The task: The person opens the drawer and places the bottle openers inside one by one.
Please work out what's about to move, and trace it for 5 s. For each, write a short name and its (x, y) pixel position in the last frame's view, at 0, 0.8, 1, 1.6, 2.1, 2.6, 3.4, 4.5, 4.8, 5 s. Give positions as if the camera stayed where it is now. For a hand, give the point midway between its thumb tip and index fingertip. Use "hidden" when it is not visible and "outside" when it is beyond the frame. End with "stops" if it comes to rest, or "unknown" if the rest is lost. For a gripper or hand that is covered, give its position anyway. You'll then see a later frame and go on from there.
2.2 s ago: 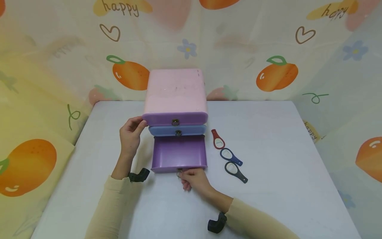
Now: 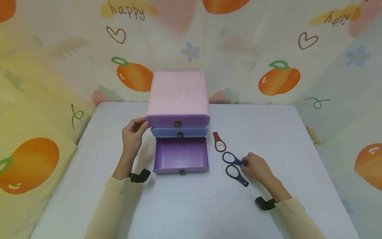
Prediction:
blue bottle opener: (232, 159) (230, 152) (225, 151) (187, 152) (173, 152) (172, 150) stops
black bottle opener: (236, 175) (236, 175) (236, 175) (236, 175) (236, 175) (236, 175) hidden (235, 175) (227, 165) (213, 158)
right hand: (238, 165) (236, 158) (231, 157) (195, 155) (182, 155) (177, 153) (195, 158) (239, 183) (229, 172) (217, 166)

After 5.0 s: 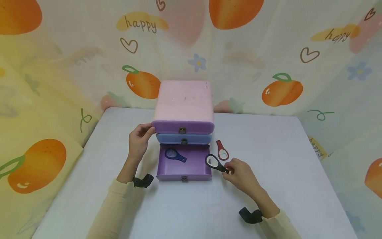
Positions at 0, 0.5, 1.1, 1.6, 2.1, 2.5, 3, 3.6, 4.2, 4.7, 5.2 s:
black bottle opener: (216, 164) (190, 158) (174, 165) (176, 170) stops
red bottle opener: (222, 151) (222, 151) (222, 151) (222, 151) (222, 151) (222, 150) (226, 150) (223, 154) (203, 154) (194, 153) (188, 154)
right hand: (220, 172) (196, 164) (181, 168) (180, 169) unknown

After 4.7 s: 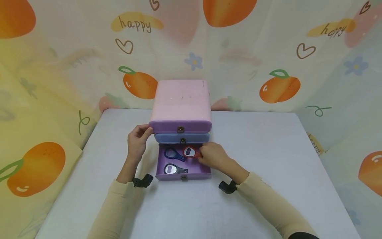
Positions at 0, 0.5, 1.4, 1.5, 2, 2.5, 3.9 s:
purple bottom drawer: (183, 163) (183, 163) (183, 163) (183, 163) (183, 163) (183, 164) (184, 149)
right hand: (199, 158) (193, 156) (194, 164) (194, 168) (186, 187) (176, 183) (177, 153)

